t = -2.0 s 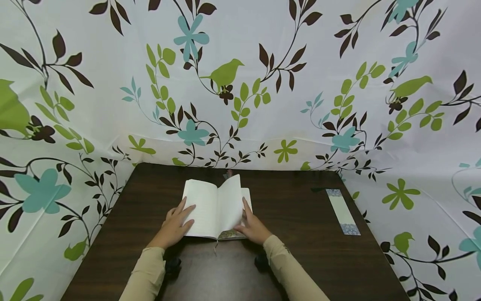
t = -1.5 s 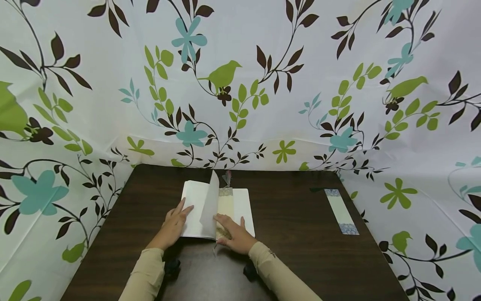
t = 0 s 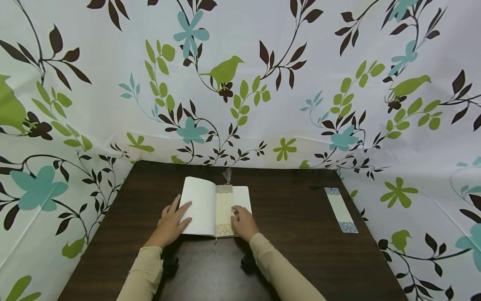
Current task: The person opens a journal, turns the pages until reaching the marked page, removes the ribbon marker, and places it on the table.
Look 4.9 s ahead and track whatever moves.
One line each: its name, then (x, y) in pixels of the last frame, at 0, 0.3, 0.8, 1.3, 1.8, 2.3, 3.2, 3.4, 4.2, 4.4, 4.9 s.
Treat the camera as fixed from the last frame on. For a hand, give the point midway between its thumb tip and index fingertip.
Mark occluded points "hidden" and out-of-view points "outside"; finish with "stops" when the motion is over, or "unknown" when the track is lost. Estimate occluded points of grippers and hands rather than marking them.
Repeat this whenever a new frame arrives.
cream bookmark with tassel: (224, 210) (225, 211) (243, 210) (296, 215) (314, 213) (319, 213) stops
right hand: (229, 215) (225, 218) (247, 217) (297, 223) (317, 223) (323, 222) (250, 217) (246, 220) (245, 221) (243, 217) (230, 210)

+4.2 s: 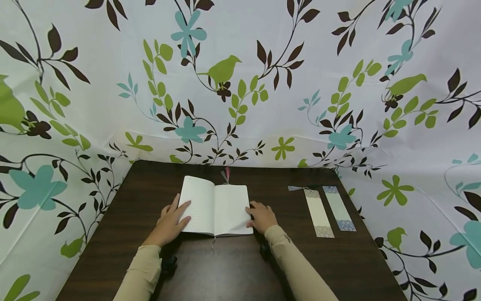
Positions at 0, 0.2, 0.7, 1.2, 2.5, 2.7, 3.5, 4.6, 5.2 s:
right hand: (243, 220) (242, 215) (229, 209) (205, 230) (239, 224) (239, 224) (237, 217) (205, 231) (212, 230)

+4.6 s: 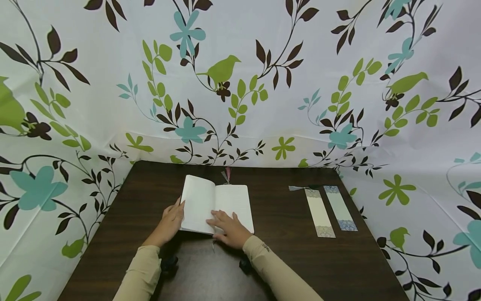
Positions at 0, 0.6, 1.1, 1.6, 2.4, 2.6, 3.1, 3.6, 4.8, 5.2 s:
left hand: (180, 206) (183, 210) (182, 210) (184, 211) (184, 211) (184, 211) (185, 211) (185, 213) (183, 210) (185, 215)
right hand: (206, 232) (212, 230) (232, 224) (242, 223) (241, 223) (241, 223) (241, 223) (236, 213) (203, 235) (212, 231)

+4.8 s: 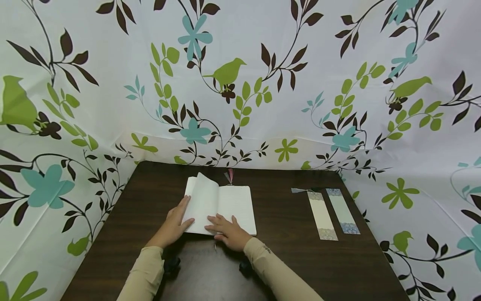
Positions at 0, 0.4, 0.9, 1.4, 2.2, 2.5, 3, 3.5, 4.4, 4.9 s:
right hand: (206, 235) (215, 231) (236, 225) (245, 225) (245, 225) (244, 224) (244, 224) (242, 221) (220, 223) (212, 229)

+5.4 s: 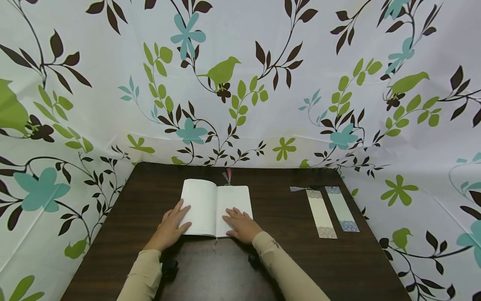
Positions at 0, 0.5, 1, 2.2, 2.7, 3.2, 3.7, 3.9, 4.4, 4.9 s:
right hand: (222, 228) (236, 223) (241, 226) (240, 225) (239, 223) (240, 209) (225, 213) (211, 223) (202, 239) (213, 226)

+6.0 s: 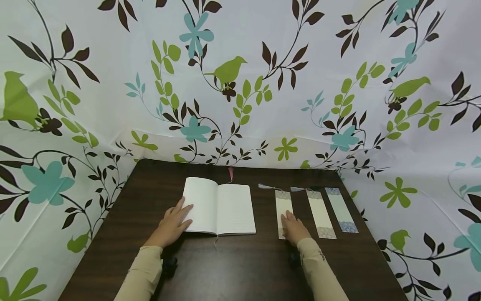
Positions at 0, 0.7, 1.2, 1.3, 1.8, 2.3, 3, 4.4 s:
cream bookmark with tassel: (285, 214) (297, 214) stops
right hand: (282, 227) (297, 229) (289, 222) (278, 221) (247, 223) (246, 224) (246, 223) (209, 232)

